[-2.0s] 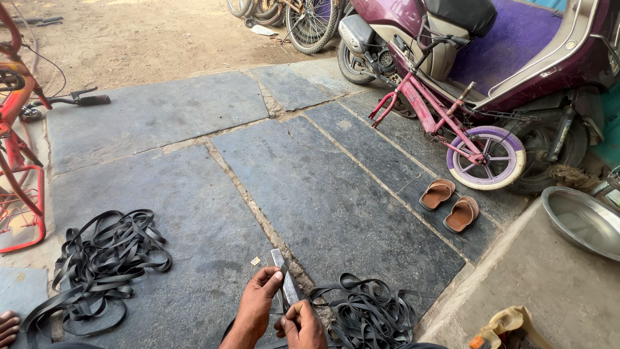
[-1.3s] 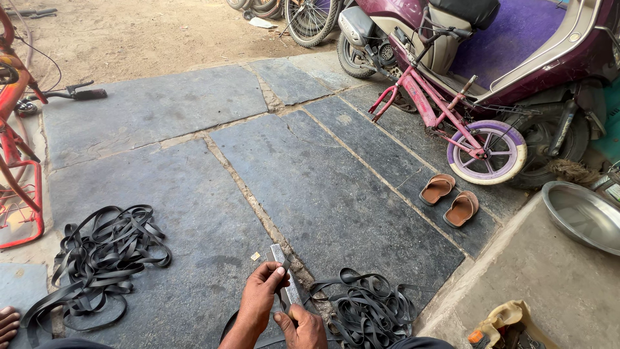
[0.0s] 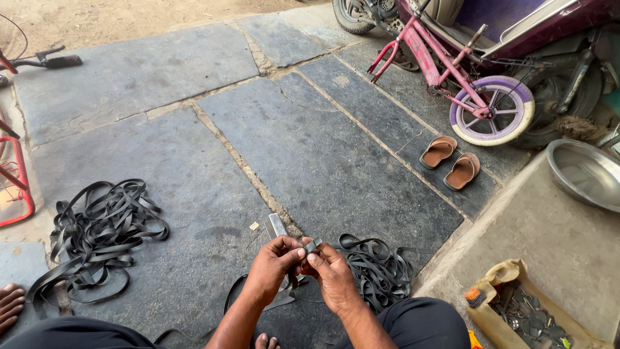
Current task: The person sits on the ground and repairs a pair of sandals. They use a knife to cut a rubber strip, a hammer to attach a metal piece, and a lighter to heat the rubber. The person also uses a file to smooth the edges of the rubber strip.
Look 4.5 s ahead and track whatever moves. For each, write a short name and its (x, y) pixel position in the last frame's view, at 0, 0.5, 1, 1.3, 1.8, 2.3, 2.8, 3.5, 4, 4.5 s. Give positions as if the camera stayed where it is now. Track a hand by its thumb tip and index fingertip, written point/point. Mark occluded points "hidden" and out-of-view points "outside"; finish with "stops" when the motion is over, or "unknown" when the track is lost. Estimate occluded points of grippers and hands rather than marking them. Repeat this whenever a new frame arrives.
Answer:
long black rubber strip: (295, 271) (298, 271) (341, 272) (202, 322) (307, 283) (304, 276) (304, 281) (320, 247) (320, 281) (301, 300)
left hand: (301, 249)/(300, 250) (304, 250)/(301, 251) (327, 275)/(317, 268) (338, 315)/(313, 333) (301, 255)/(301, 257) (290, 260)/(296, 254) (295, 263)/(303, 257) (315, 257)/(311, 252) (315, 278)/(310, 280) (298, 289)/(283, 291)
right hand: (310, 256)/(304, 246) (311, 257)/(309, 248) (336, 283)/(333, 264) (362, 348)/(360, 339) (335, 261)/(333, 255) (314, 261)/(315, 257) (311, 260)/(312, 258) (324, 248)/(326, 240) (323, 284)/(322, 273) (329, 303)/(331, 295)

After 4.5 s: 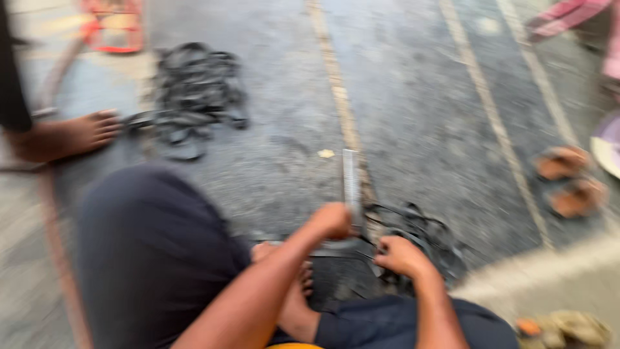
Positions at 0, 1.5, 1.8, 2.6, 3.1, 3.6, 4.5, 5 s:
long black rubber strip: (354, 244) (350, 210) stops
ball-peen hammer: hidden outside outside (431, 245) (359, 202) (359, 206) (362, 203) (364, 201)
left hand: (356, 234)/(340, 229) (352, 198)/(344, 199) (348, 202)/(344, 197) (344, 197)/(342, 200) (342, 195)/(341, 198) (344, 197)/(342, 201) stops
right hand: (379, 260)/(383, 253) outside outside (414, 256)/(420, 251) (356, 214)/(370, 209) (360, 218)/(371, 216) stops

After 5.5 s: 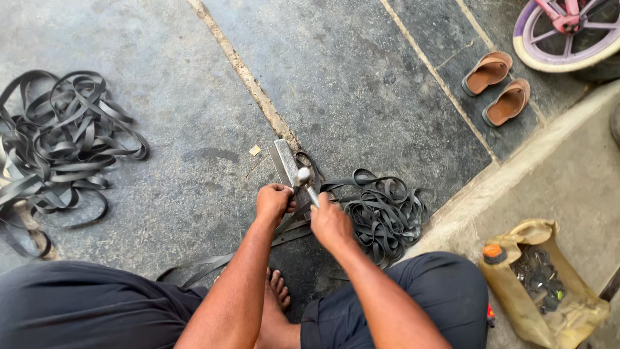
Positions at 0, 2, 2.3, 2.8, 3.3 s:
long black rubber strip: (297, 200) hidden hidden (36, 78) (36, 78)
black rubber strip: hidden hidden hidden (359, 184) (405, 171)
left hand: (291, 189)/(291, 192) (260, 262)/(246, 241) (257, 237)/(264, 186) (261, 280)/(263, 266) (283, 277)/(286, 250)
right hand: (312, 207)/(322, 205) outside (433, 205)/(435, 194) (352, 205)/(351, 198) (410, 155)/(405, 141)

